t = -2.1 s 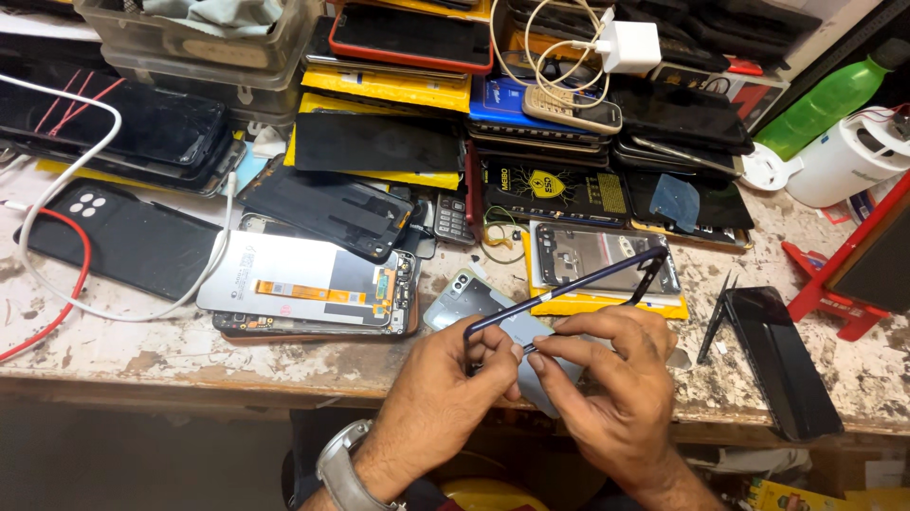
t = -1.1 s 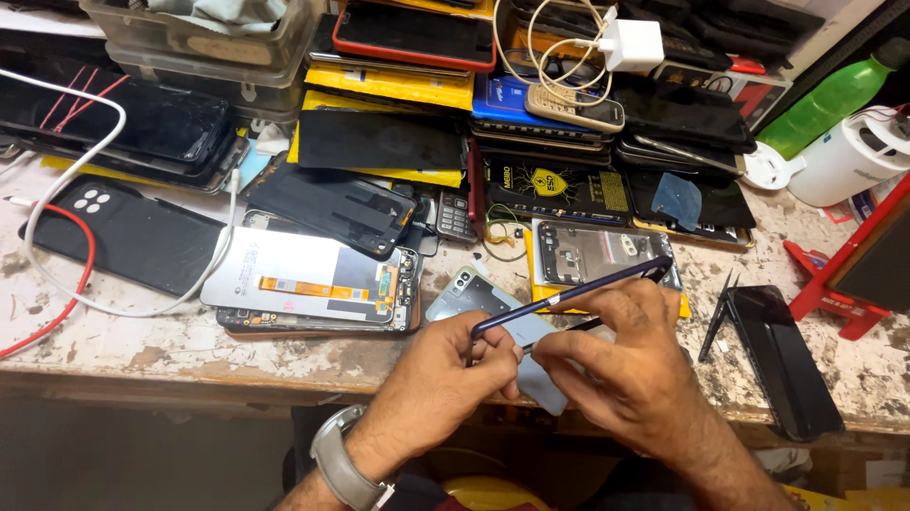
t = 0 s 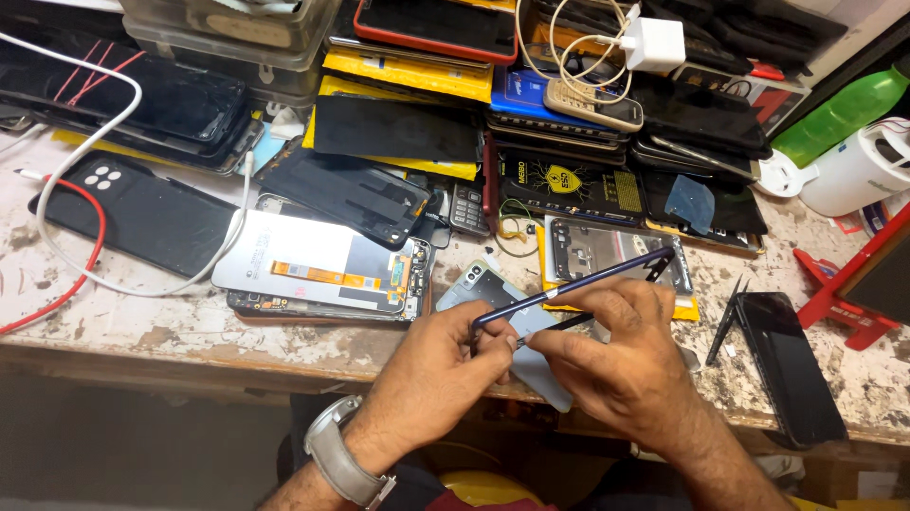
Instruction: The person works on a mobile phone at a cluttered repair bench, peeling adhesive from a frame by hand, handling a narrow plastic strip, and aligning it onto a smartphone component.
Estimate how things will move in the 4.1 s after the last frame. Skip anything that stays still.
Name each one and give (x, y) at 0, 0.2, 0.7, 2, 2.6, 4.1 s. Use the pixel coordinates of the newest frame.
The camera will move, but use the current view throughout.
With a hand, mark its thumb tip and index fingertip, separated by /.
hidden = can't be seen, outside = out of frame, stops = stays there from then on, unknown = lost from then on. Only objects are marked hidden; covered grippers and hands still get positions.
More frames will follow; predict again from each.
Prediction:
dark purple phone frame: (573, 299) (568, 300) (558, 298) (477, 269) (546, 308) (583, 345)
left hand: (506, 349)/(510, 348) (506, 347)/(508, 351) (495, 348)/(495, 350) (418, 335)/(419, 344) (472, 364)/(467, 370) (508, 398)/(510, 388)
right hand: (552, 363)/(535, 339) (549, 366)/(530, 345) (576, 359)/(584, 337) (501, 322)/(504, 307) (599, 356)/(588, 346) (563, 372)/(562, 358)

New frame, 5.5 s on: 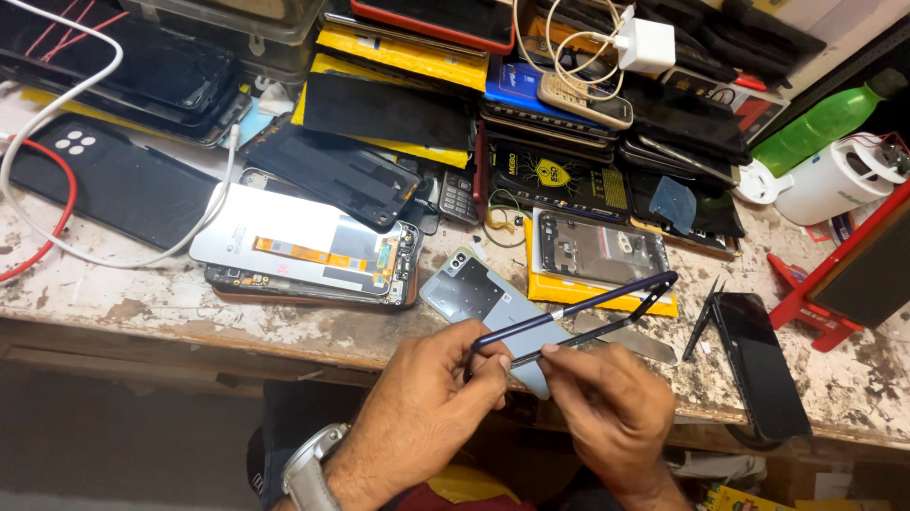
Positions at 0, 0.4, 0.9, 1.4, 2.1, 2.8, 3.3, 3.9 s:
right hand: (545, 367)/(555, 344) (548, 361)/(556, 350) (544, 362)/(561, 350) (547, 363)/(565, 352) (553, 356)/(572, 350) (544, 363)/(577, 358) (556, 370)/(548, 352) (555, 362)/(579, 349)

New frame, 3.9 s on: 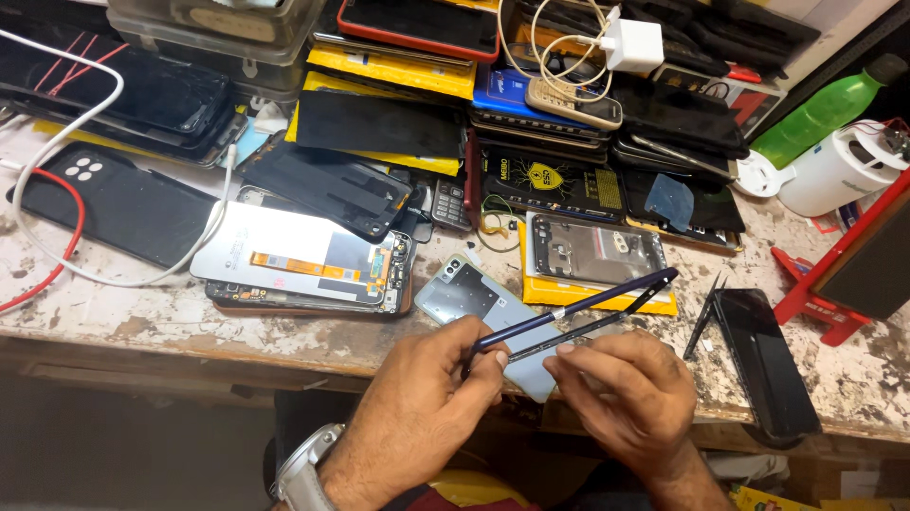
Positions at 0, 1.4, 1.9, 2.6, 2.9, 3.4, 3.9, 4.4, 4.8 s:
dark purple phone frame: (573, 318) (589, 344) (586, 340) (588, 334) (593, 338) (587, 334) (587, 325) (584, 312) (581, 310)
left hand: (503, 356)/(481, 377) (503, 367)/(510, 368) (501, 364)/(508, 349) (490, 350)/(501, 340) (490, 352)/(502, 341) (489, 351)/(500, 342) (503, 348)/(495, 344) (490, 341)/(479, 333) (494, 344)/(483, 338)
right hand: (547, 362)/(568, 349) (565, 367)/(579, 353) (566, 357)/(581, 345) (568, 352)/(583, 340) (567, 353)/(583, 342) (568, 352)/(584, 338) (566, 350)/(583, 338) (571, 348)/(587, 339) (573, 353)/(586, 341)

